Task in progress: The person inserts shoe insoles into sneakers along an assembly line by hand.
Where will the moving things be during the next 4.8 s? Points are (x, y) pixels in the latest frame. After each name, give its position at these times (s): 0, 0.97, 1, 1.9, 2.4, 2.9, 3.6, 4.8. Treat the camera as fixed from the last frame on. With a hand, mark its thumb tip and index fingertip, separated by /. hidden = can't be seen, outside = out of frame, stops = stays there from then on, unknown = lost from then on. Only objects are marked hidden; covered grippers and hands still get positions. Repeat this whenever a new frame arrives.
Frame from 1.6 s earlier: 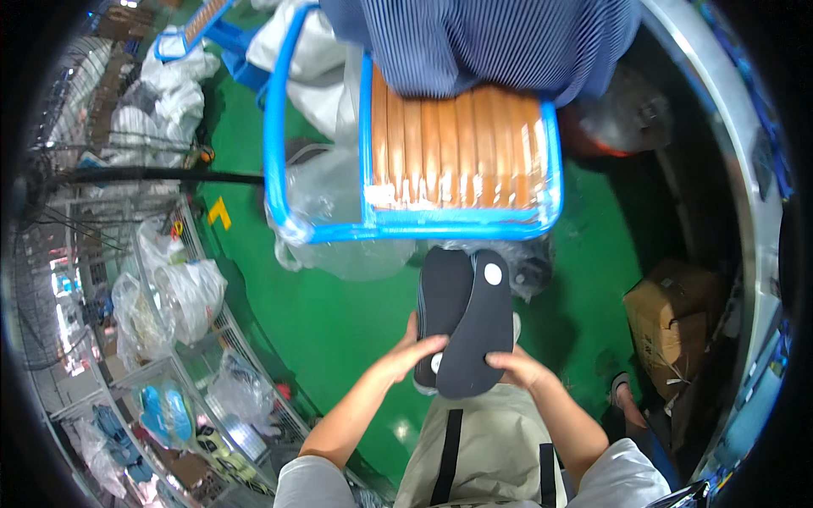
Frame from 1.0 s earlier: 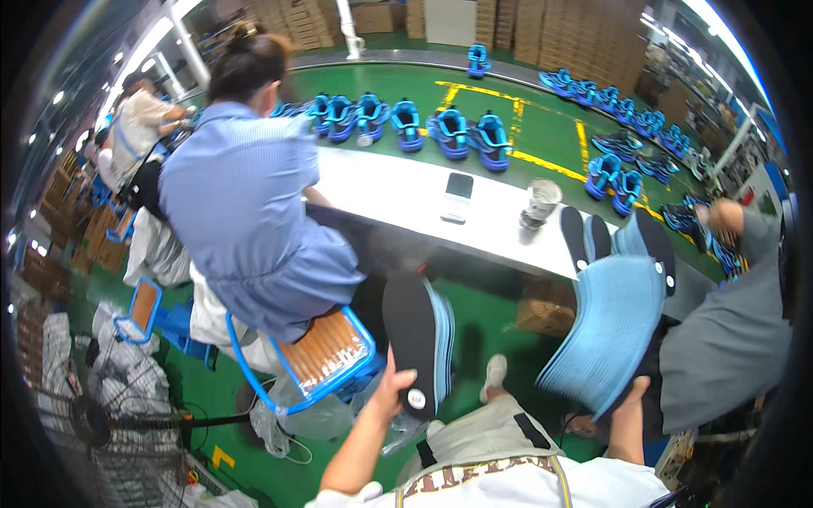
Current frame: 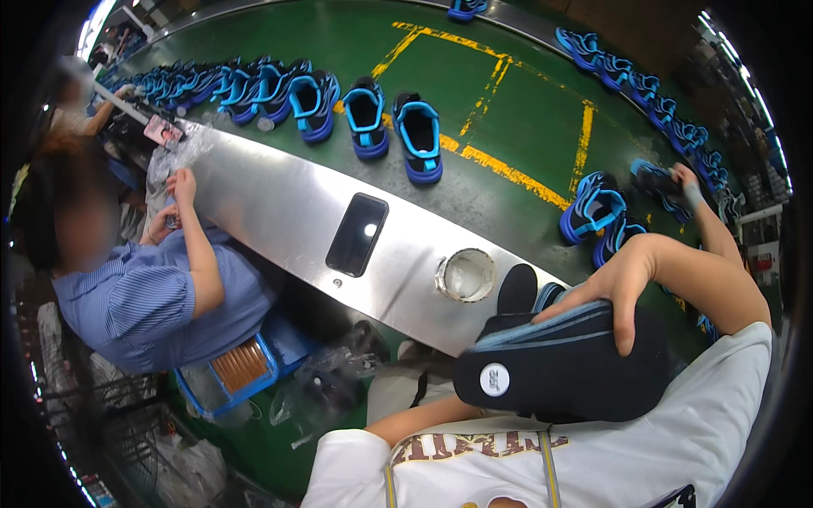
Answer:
short stack of black and blue insoles: (554, 298) (612, 367) stops
tall stack of black and blue insoles: (565, 366) (540, 338) (543, 339) (583, 314) stops
black and blue sneaker: (591, 207) (591, 207) (591, 207) (591, 207) (584, 206) (557, 210) (555, 210) (561, 216)
black insole with blue underside: hidden hidden hidden hidden (627, 276) (562, 216) (558, 222) (569, 237)
left hand: (514, 372)/(508, 352) (527, 351)/(489, 302) (530, 350)/(492, 303) (582, 201)/(588, 182) (592, 192)/(599, 178) (573, 183)/(565, 183) (580, 193)/(570, 193) (572, 223)/(577, 216)
right hand: (626, 357)/(543, 332) (548, 319)/(501, 299) (551, 321)/(505, 294) (537, 364)/(572, 351) (613, 319)/(633, 304) (563, 230)/(563, 231) (556, 231)/(555, 232) (570, 290)/(568, 283)

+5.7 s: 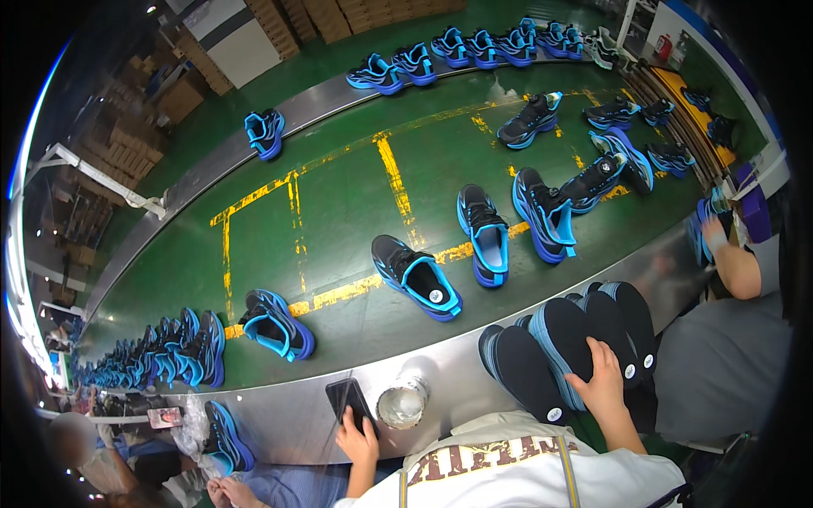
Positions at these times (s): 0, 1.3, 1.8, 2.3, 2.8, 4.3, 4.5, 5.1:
black and blue sneaker: (542, 213) (542, 213) (542, 213) (542, 213) (542, 213) (538, 216) (529, 232) (522, 231)
black insole with blue underside: (574, 345) (501, 252) (490, 254) (491, 257) (499, 257) hidden hidden hidden
black insole with blue underside: hidden hidden hidden hidden hidden (605, 194) (570, 212) (530, 233)
black smartphone: (351, 406) (441, 355) stops
left hand: (367, 422)/(348, 409) (478, 216)/(472, 217) (480, 217)/(476, 224) (476, 221)/(469, 219) (487, 248)/(475, 229) (535, 203)/(525, 187) (524, 211)/(510, 209) (521, 206)/(508, 221)
right hand: (569, 380)/(591, 342) (510, 271)/(516, 262) (494, 257)/(496, 256) (501, 268)/(501, 264) (520, 282)/(523, 276) (613, 248)/(619, 222) (593, 245)/(593, 236) (535, 245)/(536, 245)

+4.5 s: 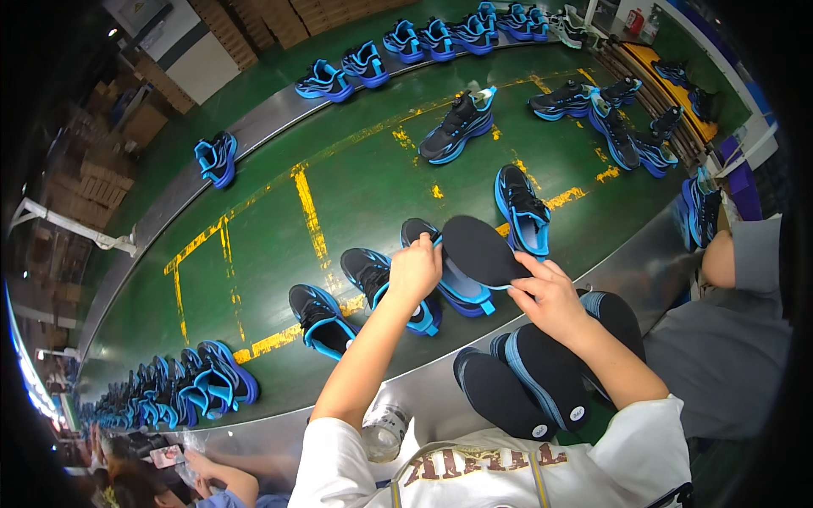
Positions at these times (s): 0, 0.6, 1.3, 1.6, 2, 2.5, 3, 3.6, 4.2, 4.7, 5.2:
black insole with blue underside: (485, 253) (455, 264) (460, 265) (455, 265) (458, 266) (480, 271) (469, 274) (466, 273) (464, 269) (466, 269) (476, 270)
left hand: (440, 246)/(425, 245) (438, 239)/(428, 255) (446, 241)/(437, 256) (444, 247)/(432, 253) (444, 249)/(432, 257) (450, 259)/(431, 254) (448, 252)/(435, 262) (449, 249)/(433, 255) (447, 247)/(438, 260) (447, 243)/(439, 256) (474, 255)/(456, 246)
right hand: (515, 291)/(516, 279) (462, 278)/(464, 276) (460, 279)/(461, 278) (463, 280)/(465, 276) (461, 286)/(462, 284) (523, 297)/(526, 283) (491, 290)/(496, 288) (484, 294)/(486, 282) (473, 289)/(472, 287) (481, 293)/(474, 285) (451, 288)/(441, 277)

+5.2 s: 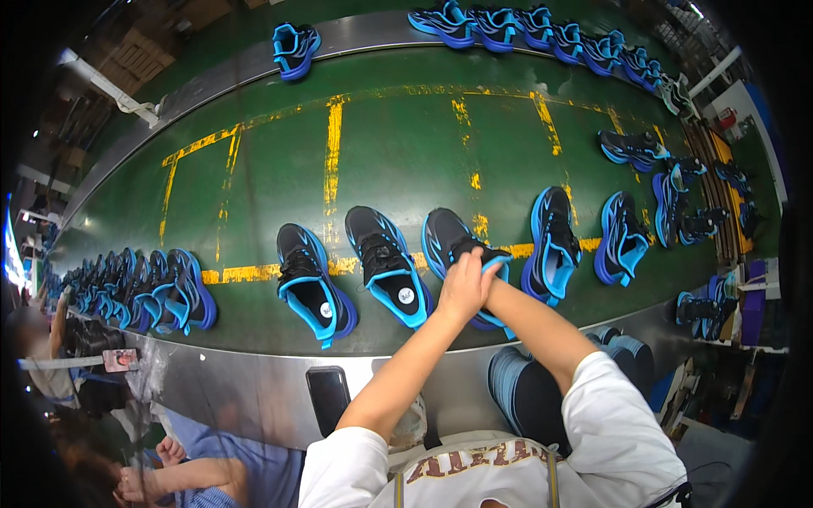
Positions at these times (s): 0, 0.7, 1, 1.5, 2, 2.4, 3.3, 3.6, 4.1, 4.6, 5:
black insole with blue underside: (485, 277) (481, 282) (480, 282) (480, 271) (481, 261) (480, 277) stops
black insole with blue underside: hidden hidden hidden hidden hidden hidden hidden hidden (617, 373) (637, 357) (648, 317)
black smartphone: (329, 398) (329, 398) (329, 398) (329, 398) (329, 398) (329, 398) (329, 398) (329, 398) (329, 398) (394, 406) (403, 385)
clear glue jar: (409, 422) (409, 422) (409, 422) (409, 422) (409, 422) (409, 422) (409, 422) (468, 407) (511, 415) (544, 401) (544, 401)
left hand: (494, 267)/(480, 249) (467, 236)/(453, 247) (469, 237)/(459, 219) (497, 265)/(482, 245) (467, 241)/(452, 232) (472, 241)/(464, 224) (446, 298)/(439, 309) (468, 425)/(460, 411) (502, 418)/(509, 408) (394, 413)/(373, 401) (528, 266)/(537, 232)
right hand: (453, 284)/(447, 268) (488, 328)/(506, 316) (485, 322)/(492, 308) (449, 275)/(447, 266) (468, 294)/(466, 285) (498, 319)/(499, 308) (499, 342)/(496, 320) (577, 360)/(584, 337) (607, 403)/(628, 371) (630, 388)/(646, 369) (655, 337)/(655, 331)

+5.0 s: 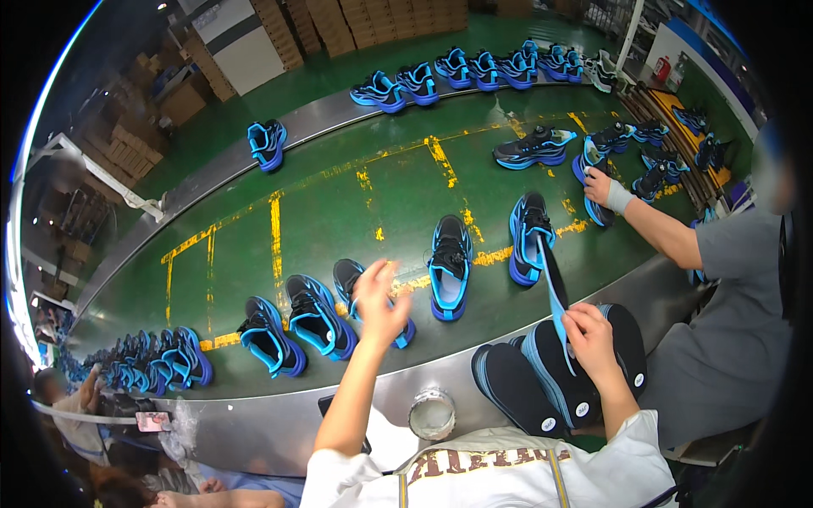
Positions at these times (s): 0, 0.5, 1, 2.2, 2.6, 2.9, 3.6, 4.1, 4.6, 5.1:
black and blue sneaker: (530, 237) (530, 237) (530, 237) (530, 237) (530, 237) (530, 237) (530, 237) (511, 244) (491, 261) (484, 259)
black insole with blue underside: (556, 302) (480, 301) (463, 283) (460, 282) (466, 284) (468, 288) (457, 277) stops
black insole with blue underside: hidden hidden hidden hidden hidden hidden (555, 367) (568, 353) (514, 268) (498, 262)
left hand: (404, 293)/(394, 264) (446, 248)/(438, 247) (447, 252)/(443, 257) (443, 257)/(443, 262) (450, 266)/(442, 247) (456, 285)/(449, 272) (455, 207)/(456, 189) (505, 226)/(496, 211) (485, 232)/(474, 249) (486, 234)/(476, 243)
right hand: (567, 319)/(568, 313) (484, 299)/(489, 301) (477, 306)/(483, 296) (470, 299)/(467, 293) (474, 318)/(496, 313) (497, 326)/(500, 321) (556, 408)/(566, 382) (581, 390)/(590, 357) (534, 283)/(534, 282) (502, 279)/(503, 267)

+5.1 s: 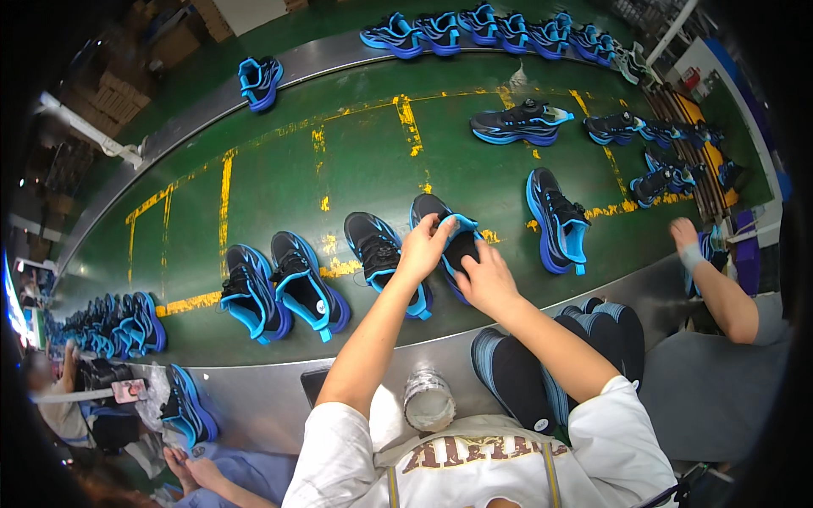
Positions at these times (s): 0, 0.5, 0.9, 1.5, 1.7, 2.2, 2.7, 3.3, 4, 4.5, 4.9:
black and blue sneaker: (558, 220) (558, 220) (558, 220) (558, 220) (558, 220) (558, 220) (558, 220) (558, 220) (556, 222) (521, 235) (503, 242)
black insole with blue underside: hidden hidden hidden hidden hidden hidden hidden hidden (598, 345) (621, 274) (517, 246)
left hand: (451, 220)/(441, 226) (460, 228)/(445, 223) (457, 225)/(445, 235) (463, 227)/(445, 218) (468, 233)/(452, 223) (461, 226)/(446, 218) (453, 241)/(448, 224) (439, 240)/(437, 229) (573, 232)/(561, 193) (517, 196)/(499, 201) (508, 216)/(489, 228)
right hand: (462, 273)/(466, 260) (480, 284)/(483, 281) (464, 267)/(465, 265) (475, 279)/(465, 268) (452, 269)/(446, 260) (449, 261)/(448, 256) (476, 296)/(478, 281) (496, 321)/(495, 297) (592, 390)/(612, 359) (634, 305)/(633, 298) (524, 267)/(525, 265)

